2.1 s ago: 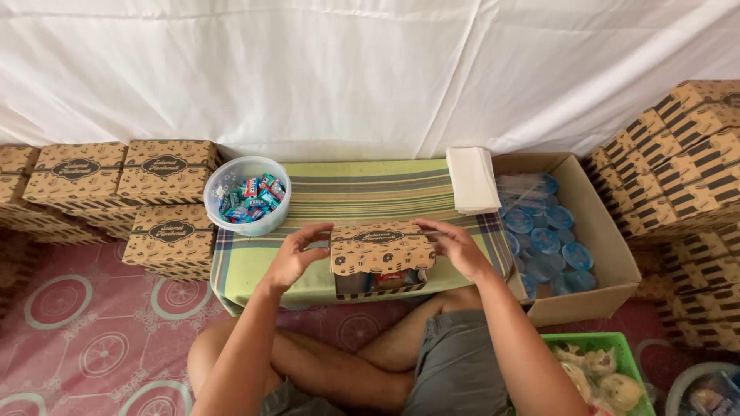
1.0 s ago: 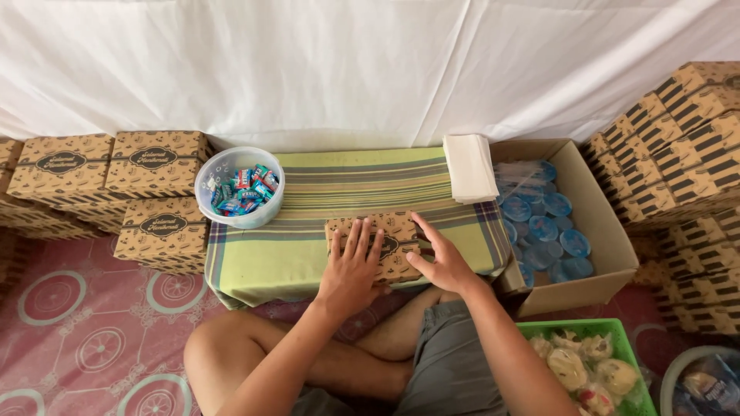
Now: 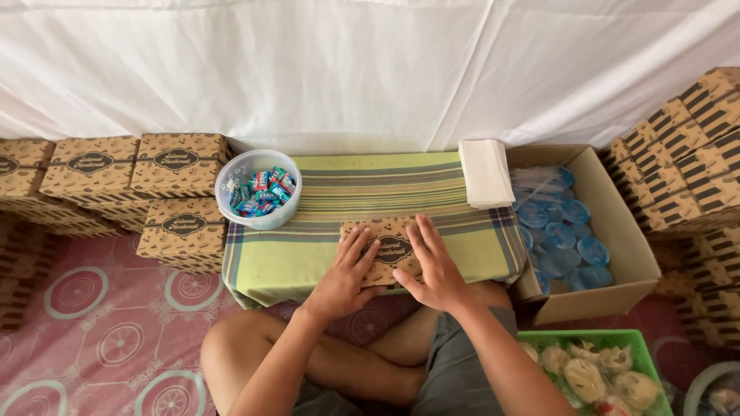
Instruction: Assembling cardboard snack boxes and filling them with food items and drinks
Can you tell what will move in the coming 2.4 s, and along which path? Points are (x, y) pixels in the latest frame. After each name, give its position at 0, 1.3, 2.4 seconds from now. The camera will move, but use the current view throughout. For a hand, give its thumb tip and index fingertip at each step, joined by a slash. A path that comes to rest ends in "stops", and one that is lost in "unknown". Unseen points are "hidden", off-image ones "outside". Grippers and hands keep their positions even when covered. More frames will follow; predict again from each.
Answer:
left hand: (382, 290)/(378, 240) (368, 293)/(365, 222) (319, 241)/(325, 215)
right hand: (396, 272)/(408, 225) (398, 277)/(412, 224) (339, 297)/(340, 241)

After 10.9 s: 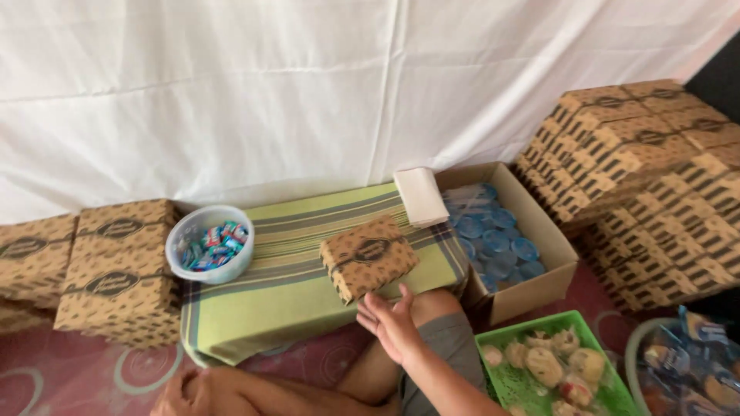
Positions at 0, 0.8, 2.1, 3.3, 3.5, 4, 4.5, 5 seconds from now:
printed cardboard snack box (empty): (368, 258) (330, 260) (333, 258) (352, 258) (353, 262) (348, 260) (343, 260) (338, 263)
left hand: (203, 377)/(189, 373) (358, 314)/(286, 273) (346, 306)/(287, 261) (306, 240)/(311, 243) (313, 247)/(313, 249) (317, 250)/(307, 241) (295, 224)/(286, 218) (324, 264)/(323, 256)
right hand: (375, 302)/(407, 287) (386, 273)/(409, 242) (357, 272)/(369, 246) (392, 223)/(382, 222) (387, 228)/(381, 235) (384, 227)/(381, 216) (381, 221)/(382, 208) (352, 257)/(347, 250)

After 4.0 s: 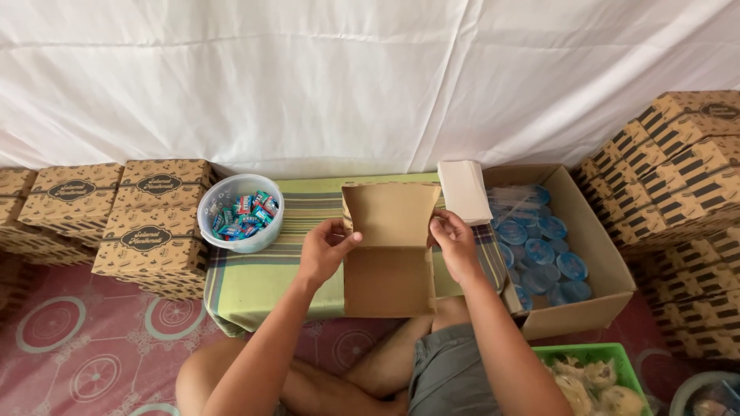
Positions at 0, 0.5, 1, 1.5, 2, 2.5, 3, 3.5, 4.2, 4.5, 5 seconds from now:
printed cardboard snack box (empty): (390, 251) (385, 251) (379, 251) (380, 259) (379, 258) (380, 256) (382, 245) (385, 240) (372, 245) stops
left hand: (360, 237)/(351, 226) (343, 209)/(334, 201) (365, 251)/(365, 243) (374, 246)/(373, 247) (363, 249)/(365, 248) (339, 228)/(338, 235) (341, 226)/(329, 211) (346, 206)/(321, 183) (336, 247)/(324, 231) (340, 253)/(323, 238) (341, 251)/(323, 239)
right hand: (433, 222)/(430, 210) (432, 217)/(434, 203) (395, 249)/(391, 241) (394, 246)/(389, 243) (397, 243)/(394, 245) (420, 227)/(420, 222) (422, 225)/(425, 207) (426, 202)/(438, 182) (452, 223)/(463, 206) (462, 208)/(465, 205) (471, 205)/(476, 202)

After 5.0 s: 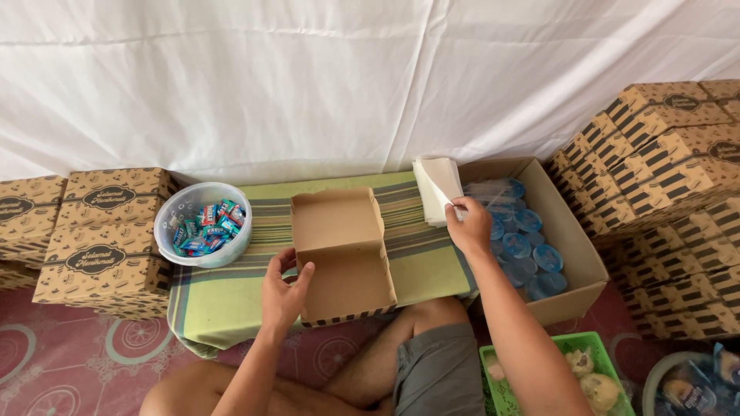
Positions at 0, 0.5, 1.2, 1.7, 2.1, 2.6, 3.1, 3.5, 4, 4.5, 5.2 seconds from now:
white paper napkin: (438, 188) (440, 189) (440, 188) (442, 183) (443, 186) (451, 201) (348, 340) outside outside outside outside
left hand: (313, 264)/(294, 251) (316, 266)/(297, 252) (318, 265)/(298, 251) (321, 269)/(298, 251) (322, 272)/(298, 251) (352, 306)/(352, 278) (367, 335)/(381, 328) outside outside outside outside
right hand: (446, 207)/(451, 203) (441, 214)/(449, 207) (443, 212)/(440, 211) (459, 198)/(458, 197) (474, 193)/(472, 192) (474, 221)/(470, 214) (401, 355)/(407, 319) (396, 371)/(391, 366) outside outside outside

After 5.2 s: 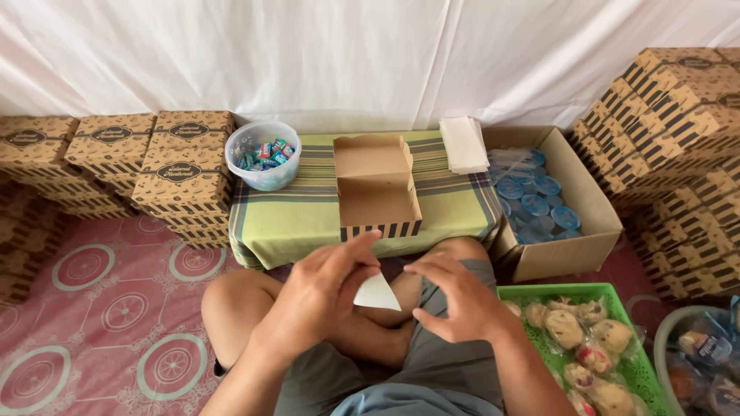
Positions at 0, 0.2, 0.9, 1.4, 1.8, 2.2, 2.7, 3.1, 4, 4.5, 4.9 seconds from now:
white paper napkin: (375, 292) (390, 290) (409, 299) (416, 286) (431, 274) (424, 352) (418, 315) (406, 284) (393, 291) (402, 282) (399, 279)
left hand: (369, 271)/(377, 233) (399, 283)/(384, 230) (389, 294)/(384, 245) (377, 298)/(373, 258) (347, 295)/(343, 259) (406, 315)/(429, 289) (413, 310)/(417, 292) (391, 289)/(386, 272) (388, 292)/(392, 279) (349, 321)/(375, 311) (349, 319)/(365, 294)
right hand: (419, 314)/(408, 273) (395, 294)/(408, 287) (399, 281)/(397, 275) (432, 265)/(430, 260) (449, 265)/(453, 263) (436, 306)/(437, 304) (441, 272)/(434, 245) (431, 277)/(421, 279) (405, 300)/(403, 273) (437, 288)/(441, 285) (440, 293)/(435, 280)

